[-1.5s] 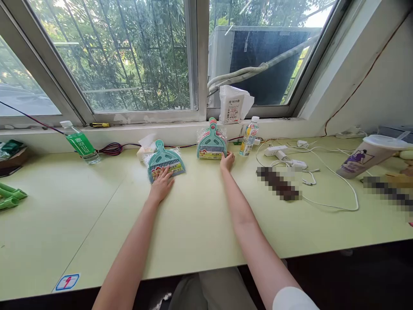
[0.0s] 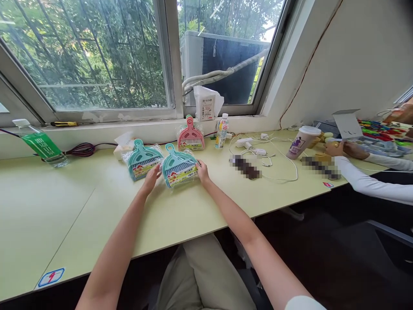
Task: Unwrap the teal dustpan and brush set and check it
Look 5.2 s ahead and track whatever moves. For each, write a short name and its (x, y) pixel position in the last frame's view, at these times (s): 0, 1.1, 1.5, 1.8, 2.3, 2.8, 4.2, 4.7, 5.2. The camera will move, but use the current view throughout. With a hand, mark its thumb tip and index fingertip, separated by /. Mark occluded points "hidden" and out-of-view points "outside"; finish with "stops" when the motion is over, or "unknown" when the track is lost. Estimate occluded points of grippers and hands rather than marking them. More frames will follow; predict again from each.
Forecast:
teal dustpan: (179, 168) (175, 162) (179, 166) (179, 168) (178, 173) (187, 165) (184, 177) (187, 180) (183, 180)
teal hand brush: (177, 164) (174, 160) (177, 164) (177, 167) (176, 172) (185, 164) (183, 176) (185, 180) (202, 170)
clear plastic wrapper: (178, 166) (174, 162) (177, 167) (176, 169) (163, 170) (134, 164) (125, 181) stops
colorful paper label card: (181, 175) (181, 172) (186, 172) (186, 173) (188, 175) (195, 169) (244, 168) stops
left hand: (160, 164)/(166, 166) (164, 169)/(163, 170) (167, 167)/(173, 170) (158, 164)/(162, 166) (153, 162)/(153, 159) (120, 167)/(114, 165) (175, 172)/(176, 171) (175, 169)/(178, 174) unknown
right hand: (195, 162)/(192, 161) (185, 166)/(192, 162) (189, 166)/(195, 161) (187, 166)/(194, 160) (186, 169)/(188, 163) (194, 162)/(199, 159) (244, 153)/(231, 154) (179, 172)/(182, 172) (193, 160)/(190, 166)

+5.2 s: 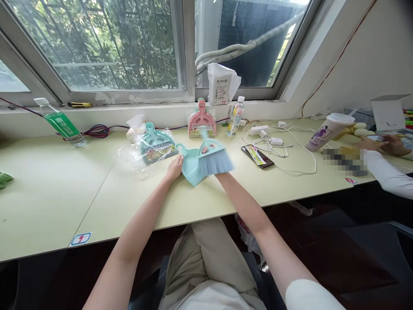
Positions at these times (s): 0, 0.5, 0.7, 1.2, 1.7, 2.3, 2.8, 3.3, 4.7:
teal dustpan: (193, 166) (189, 166) (190, 166) (202, 166) (206, 167) (206, 167) (207, 168) (201, 179) (188, 165)
teal hand brush: (212, 157) (222, 160) (221, 160) (214, 159) (206, 165) (206, 165) (207, 166) (201, 177) (187, 163)
colorful paper label card: (256, 155) (256, 155) (256, 155) (256, 155) (256, 155) (256, 155) (256, 155) (256, 155) (216, 154)
right hand: (204, 146)/(200, 151) (220, 154)/(222, 153) (217, 156)/(221, 154) (210, 152)/(211, 151) (198, 163)/(200, 161) (197, 163)/(199, 163) (197, 165)/(196, 161) (206, 151)/(204, 149) (209, 155)/(211, 152)

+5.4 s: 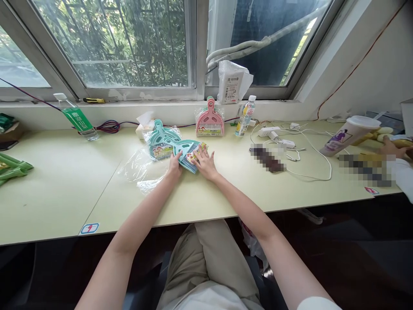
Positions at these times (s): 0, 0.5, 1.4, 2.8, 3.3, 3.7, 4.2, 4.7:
teal dustpan: (188, 154) (190, 154) (192, 150) (202, 146) (202, 147) (203, 146) (205, 142) (199, 149)
teal hand brush: (187, 152) (188, 152) (190, 149) (200, 145) (200, 145) (201, 144) (203, 141) (196, 148)
clear plastic wrapper: (142, 170) (142, 170) (142, 170) (137, 181) (132, 173) (128, 133) (161, 141) (156, 146)
colorful paper label card: (197, 154) (195, 155) (199, 154) (206, 150) (208, 150) (209, 149) (209, 145) (203, 150)
left hand: (183, 151)/(180, 147) (186, 154)/(180, 146) (188, 156)/(181, 141) (155, 167)/(149, 164) (149, 163)/(142, 156) (142, 143)/(147, 141) (168, 153)/(172, 145) (162, 154)/(166, 141)
right hand: (193, 157)/(193, 150) (189, 161)/(189, 152) (200, 154)/(203, 150) (210, 150)/(213, 146) (210, 150)/(214, 147) (211, 149)/(215, 146) (213, 147)/(216, 143) (206, 149)/(210, 144)

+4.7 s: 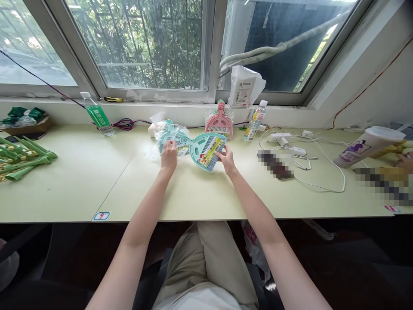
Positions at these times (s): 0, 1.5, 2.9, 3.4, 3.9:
clear plastic wrapper: (166, 145) (183, 141) (199, 133) (198, 133) (196, 136)
colorful paper label card: (211, 152) (204, 157) (210, 150) (212, 149) (209, 151)
left hand: (171, 152)/(176, 140) (187, 153)/(192, 143) (198, 149)/(198, 142) (201, 152)/(189, 136) (198, 158)/(207, 150)
right hand: (214, 150)/(218, 146) (205, 154)/(209, 149) (213, 151)/(216, 147) (213, 151)/(216, 147) (209, 152)/(212, 149)

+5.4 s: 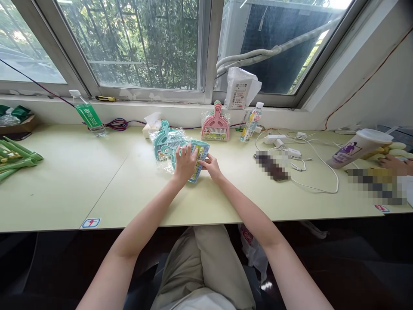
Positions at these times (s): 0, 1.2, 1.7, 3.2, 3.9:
teal dustpan: (194, 160) (198, 154) (204, 150) (197, 149) (202, 146)
teal hand brush: (192, 158) (196, 152) (202, 147) (195, 146) (200, 143)
clear plastic wrapper: (176, 152) (185, 146) (193, 142) (192, 144) (199, 141)
colorful paper label card: (197, 162) (204, 158) (208, 153) (203, 153) (207, 152)
left hand: (194, 157)/(199, 149) (194, 160)/(199, 151) (193, 160)/(200, 155) (176, 144)/(187, 143) (200, 158)/(196, 151)
right hand: (197, 160)/(199, 155) (202, 157)/(204, 153) (209, 154)/(212, 151) (206, 153)/(208, 150) (209, 153)/(211, 150)

